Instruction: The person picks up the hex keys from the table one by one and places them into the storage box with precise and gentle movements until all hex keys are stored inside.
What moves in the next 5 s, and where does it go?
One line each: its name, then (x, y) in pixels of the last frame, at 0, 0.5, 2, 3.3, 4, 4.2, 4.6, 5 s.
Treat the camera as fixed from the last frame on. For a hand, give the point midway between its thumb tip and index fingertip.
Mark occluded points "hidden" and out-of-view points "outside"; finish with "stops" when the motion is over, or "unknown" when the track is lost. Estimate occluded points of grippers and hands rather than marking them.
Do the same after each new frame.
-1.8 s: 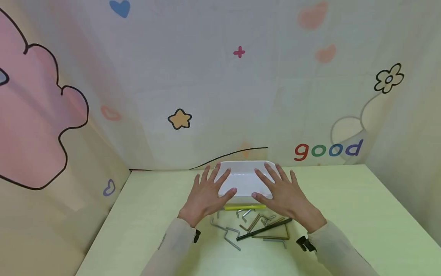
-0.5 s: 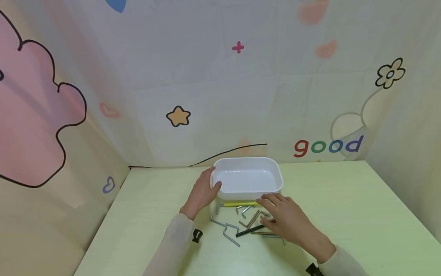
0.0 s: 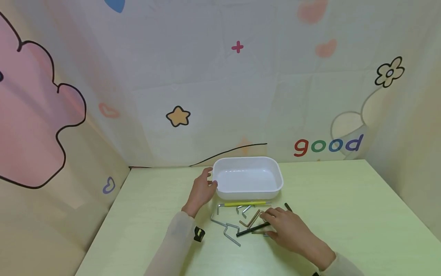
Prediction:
thin brass hex key: (263, 233) (263, 233) (265, 233) (263, 225) (261, 211) (259, 205) (257, 194) (255, 186)
right hand: (263, 219) (266, 224) (270, 226) (274, 218) (270, 205) (268, 201) (264, 190) (261, 184)

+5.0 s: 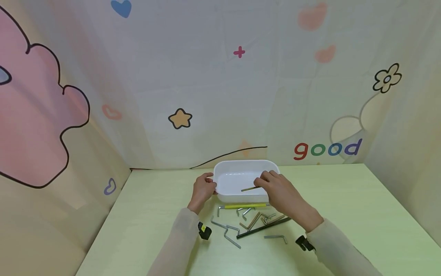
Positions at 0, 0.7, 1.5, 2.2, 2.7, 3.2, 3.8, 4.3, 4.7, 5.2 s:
thin brass hex key: (256, 187) (251, 174) (249, 169) (247, 172) (247, 174) (248, 186) stops
right hand: (261, 186) (256, 172) (253, 168) (250, 170) (250, 172) (251, 170) (249, 175) (249, 182) (249, 190) (251, 200)

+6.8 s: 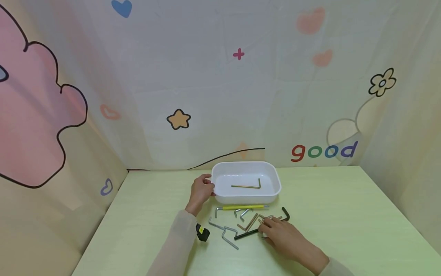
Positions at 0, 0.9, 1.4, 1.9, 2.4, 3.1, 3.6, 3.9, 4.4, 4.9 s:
small silver hex key: (267, 237) (265, 235) (263, 232) (261, 224) (261, 213) (259, 196) (255, 187) (252, 181) (248, 175) (246, 173)
right hand: (263, 229) (268, 228) (264, 224) (265, 216) (264, 208) (263, 194) (260, 185) (257, 180) (252, 175) (250, 172)

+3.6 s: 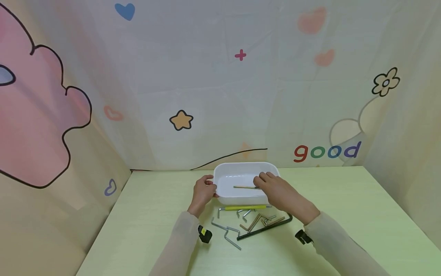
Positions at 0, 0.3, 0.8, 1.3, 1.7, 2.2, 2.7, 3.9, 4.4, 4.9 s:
small silver hex key: (258, 187) (255, 181) (250, 175) (249, 174) (248, 176) (248, 180) stops
right hand: (263, 186) (260, 181) (254, 175) (252, 172) (250, 173) (248, 175) (246, 175) (244, 183) (249, 193) (252, 205)

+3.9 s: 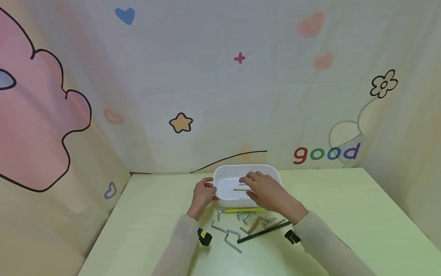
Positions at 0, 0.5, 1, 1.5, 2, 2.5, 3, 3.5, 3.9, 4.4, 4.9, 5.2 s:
large black hex key: (266, 231) (266, 231) (266, 231) (266, 231) (266, 231) (266, 231) (264, 233) (265, 234) (266, 233) (266, 229) (267, 225) (268, 220)
right hand: (244, 185) (249, 195) (253, 207) (254, 215) (257, 222) (257, 228) (257, 228) (259, 228) (259, 227) (261, 225) (262, 221) (262, 217)

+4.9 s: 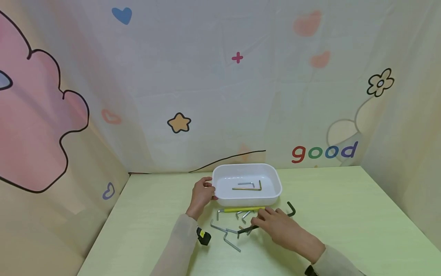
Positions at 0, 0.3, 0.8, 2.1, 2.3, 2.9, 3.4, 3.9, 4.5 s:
large black hex key: (265, 224) (266, 218) (265, 207) (249, 178) (247, 176) (246, 176) (247, 182) (246, 192) (246, 192)
right hand: (261, 220) (261, 215) (260, 205) (244, 178) (242, 176) (238, 177) (243, 179) (242, 178) (244, 183)

